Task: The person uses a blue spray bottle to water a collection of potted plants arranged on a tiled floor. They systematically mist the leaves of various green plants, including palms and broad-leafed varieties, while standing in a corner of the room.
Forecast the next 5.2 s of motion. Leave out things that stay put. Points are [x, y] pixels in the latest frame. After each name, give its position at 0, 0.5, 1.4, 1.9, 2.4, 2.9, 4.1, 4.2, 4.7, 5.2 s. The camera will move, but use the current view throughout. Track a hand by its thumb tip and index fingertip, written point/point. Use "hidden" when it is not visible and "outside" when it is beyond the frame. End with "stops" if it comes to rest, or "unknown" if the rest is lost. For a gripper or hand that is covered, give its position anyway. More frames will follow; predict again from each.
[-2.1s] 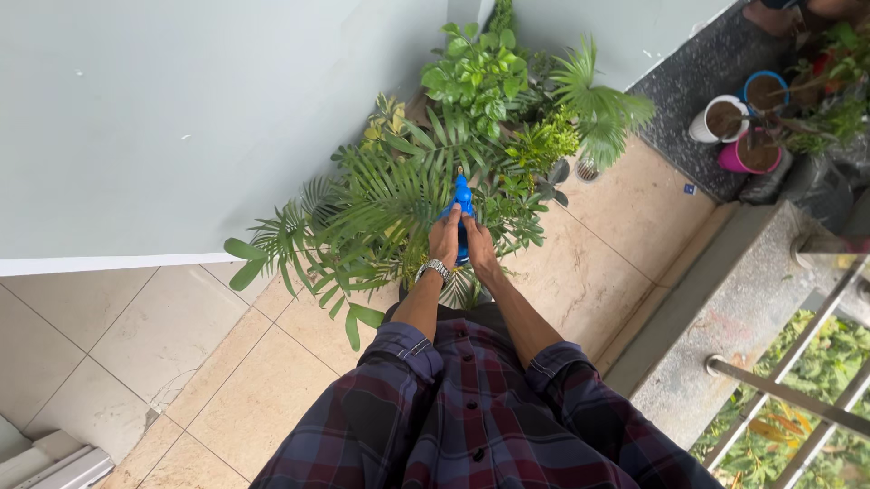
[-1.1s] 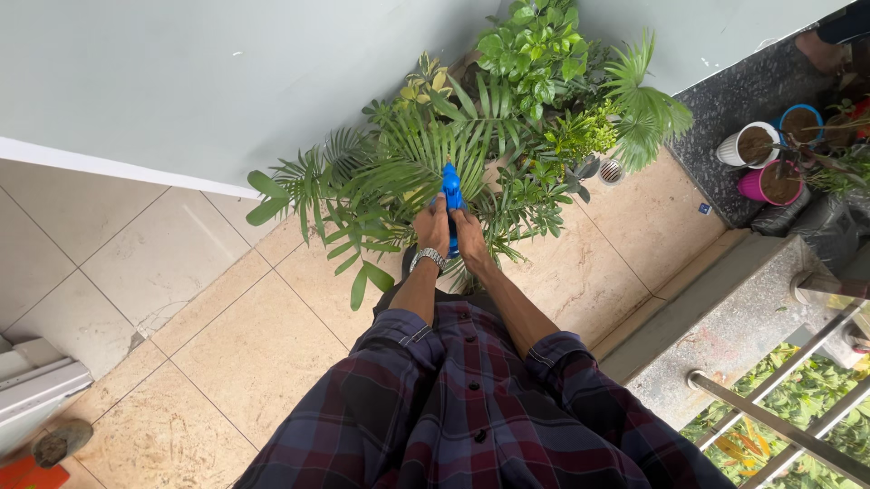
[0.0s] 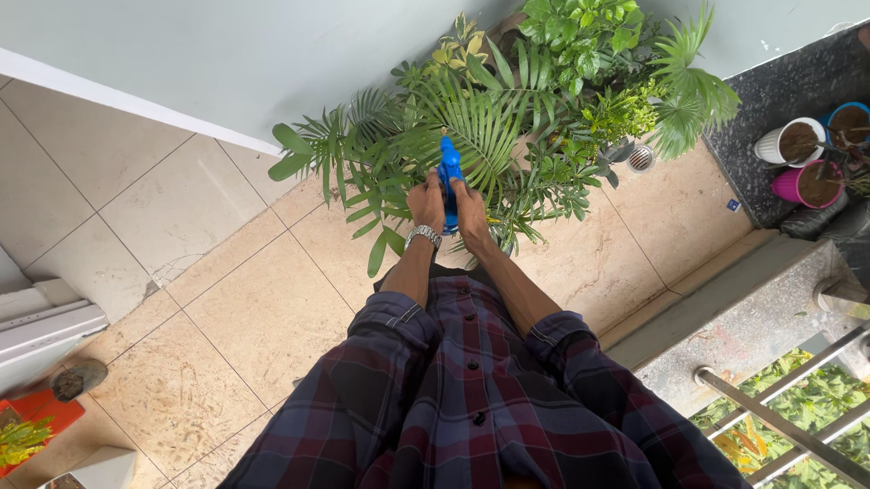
blue spray bottle: [450, 177] [509, 204] [578, 117] [562, 138] [544, 149] [518, 143] [434, 152] [433, 157] [440, 163] [511, 144]
left hand: [432, 170]/[441, 191] [504, 190]/[504, 214] [605, 124]/[584, 139] [582, 143]/[571, 155] [559, 157]/[543, 166] [533, 150]/[525, 164] [433, 148]/[431, 172] [432, 153]/[428, 175] [439, 156]/[434, 189] [514, 138]/[505, 170]
right hand: [456, 181]/[448, 196] [522, 197]/[505, 215] [590, 127]/[566, 128] [573, 151]/[550, 152] [551, 180]/[546, 160] [529, 153]/[511, 158] [438, 157]/[427, 171] [436, 161]/[423, 172] [451, 166]/[440, 187] [530, 153]/[511, 170]

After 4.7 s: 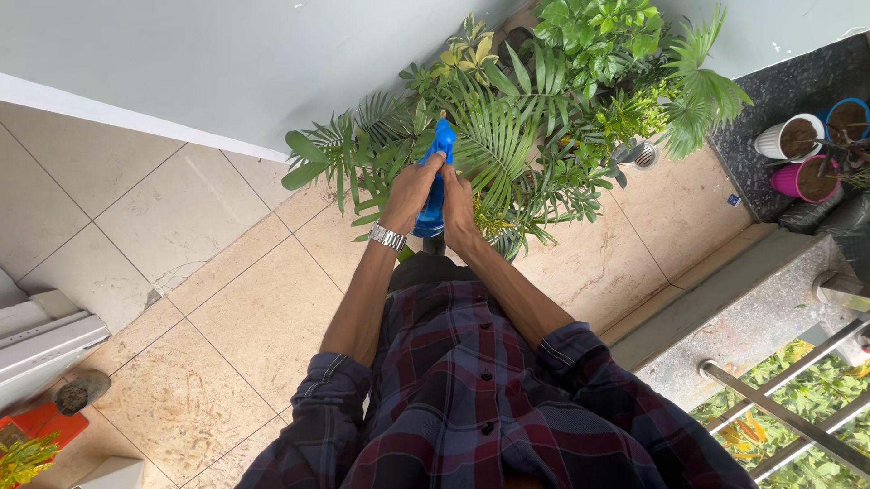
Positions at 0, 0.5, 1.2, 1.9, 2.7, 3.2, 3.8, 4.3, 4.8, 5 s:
blue spray bottle: [438, 163] [510, 144] [598, 138] [633, 126] [681, 89] [703, 61] [654, 108] [634, 130] [623, 161] [618, 163]
left hand: [437, 156]/[432, 188] [513, 138]/[504, 170] [597, 133]/[593, 159] [635, 126]/[621, 145] [679, 86]/[678, 108] [703, 53]/[698, 84] [643, 103]/[653, 127] [630, 131]/[637, 149] [622, 167]/[627, 183] [617, 173]/[623, 188]
right hand: [448, 166]/[438, 186] [529, 153]/[509, 170] [607, 149]/[589, 165] [638, 136]/[616, 148] [688, 90]/[674, 111] [710, 59]/[696, 76] [658, 108]/[651, 125] [644, 129]/[640, 150] [635, 168]/[626, 183] [633, 173]/[620, 185]

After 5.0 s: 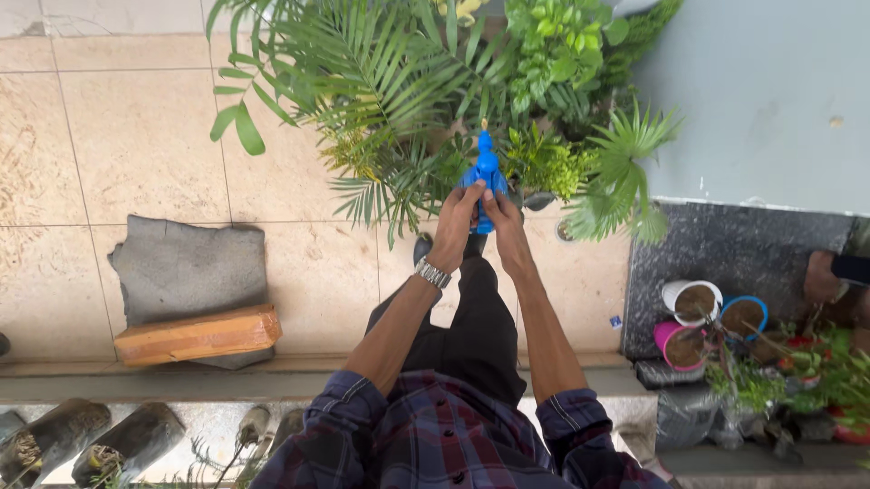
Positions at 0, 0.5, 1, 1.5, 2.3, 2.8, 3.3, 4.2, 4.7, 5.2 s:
blue spray bottle: [484, 177] [464, 181] [449, 153] [433, 152] [404, 146] [415, 152] [451, 163] [529, 201] [552, 197] [538, 165]
left hand: [476, 184]/[477, 203] [456, 172]/[464, 194] [445, 145]/[443, 159] [431, 146]/[430, 164] [390, 140]/[402, 163] [404, 146]/[411, 164] [441, 161]/[448, 177] [523, 199]/[523, 209] [550, 193]/[542, 210] [534, 165]/[531, 175]
right hand: [489, 193]/[477, 199] [468, 186]/[453, 187] [447, 170]/[441, 162] [438, 157]/[427, 161] [405, 148]/[395, 162] [417, 156]/[406, 166] [454, 171]/[443, 179] [536, 206]/[517, 210] [559, 202]/[540, 207] [545, 172]/[532, 183]

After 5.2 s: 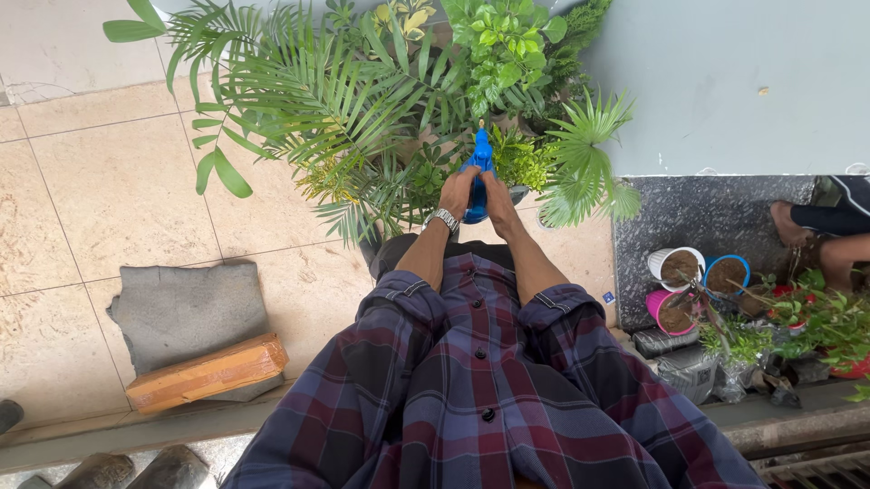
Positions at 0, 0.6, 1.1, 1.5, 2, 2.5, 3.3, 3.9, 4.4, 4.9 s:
blue spray bottle: [480, 168] [444, 162] [378, 155] [340, 155] [295, 137] [280, 148] [324, 178] [371, 158] [365, 112] [319, 93]
left hand: [476, 169]/[477, 178] [438, 159]/[442, 177] [371, 158]/[381, 169] [332, 159]/[344, 173] [282, 143]/[297, 159] [266, 151]/[283, 167] [324, 167]/[332, 186] [360, 156]/[370, 175] [352, 107]/[362, 127] [314, 82]/[321, 111]
right hand: [486, 175]/[476, 187] [448, 167]/[444, 178] [381, 162]/[382, 179] [341, 157]/[336, 173] [297, 146]/[296, 154] [281, 158]/[271, 170] [327, 176]/[311, 179] [368, 157]/[356, 165] [364, 117]/[353, 124] [328, 92]/[319, 104]

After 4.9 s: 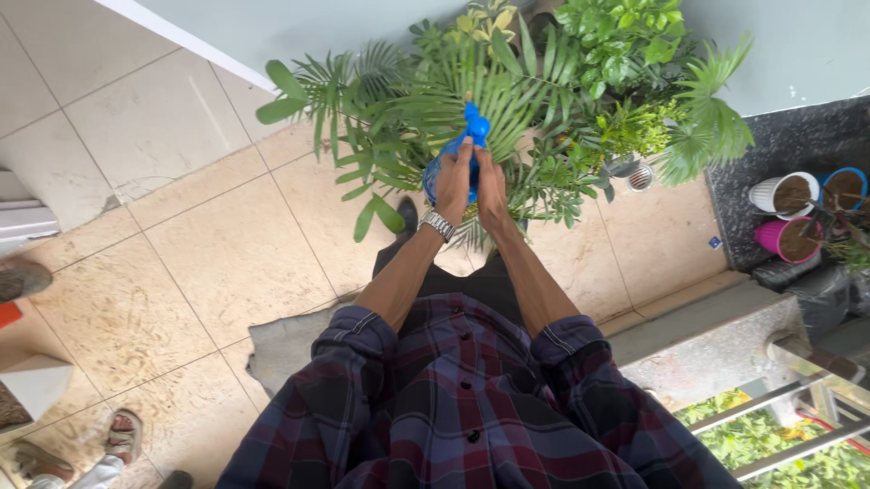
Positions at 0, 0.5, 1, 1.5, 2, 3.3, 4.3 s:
blue spray bottle: [468, 149] [445, 152] [446, 170] [453, 174] [461, 206] [464, 236] [395, 219]
left hand: [467, 141]/[464, 163] [450, 154]/[444, 164] [443, 170]/[438, 179] [441, 175]/[446, 190] [457, 203]/[452, 210] [459, 223]/[462, 234] [390, 203]/[393, 214]
right hand: [483, 148]/[467, 159] [459, 166]/[439, 175] [457, 194]/[444, 182] [462, 190]/[448, 188] [463, 227]/[447, 219] [472, 254]/[458, 238] [399, 232]/[387, 220]

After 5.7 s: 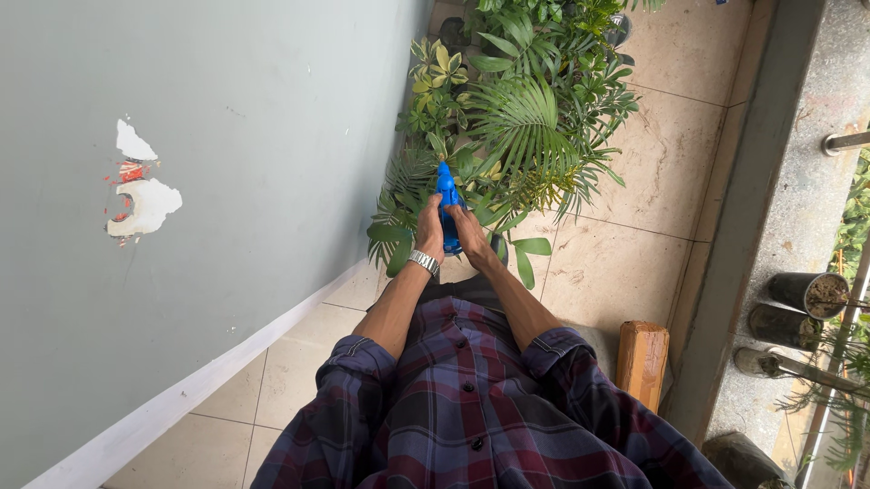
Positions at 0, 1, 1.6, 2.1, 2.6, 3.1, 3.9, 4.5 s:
blue spray bottle: [449, 202] [445, 198] [445, 198] [450, 207] [448, 202] [452, 198] [480, 192] [469, 172]
left hand: [435, 195]/[447, 202] [434, 191]/[445, 194] [434, 190]/[444, 193] [438, 201]/[447, 204] [437, 192]/[447, 195] [438, 189]/[449, 191] [471, 184]/[477, 186] [453, 168]/[467, 172]
right hand: [457, 206]/[445, 210] [453, 200]/[440, 204] [453, 200]/[443, 204] [457, 210]/[448, 218] [449, 206]/[446, 214] [454, 201]/[449, 212] [483, 196]/[476, 210] [473, 179]/[469, 192]

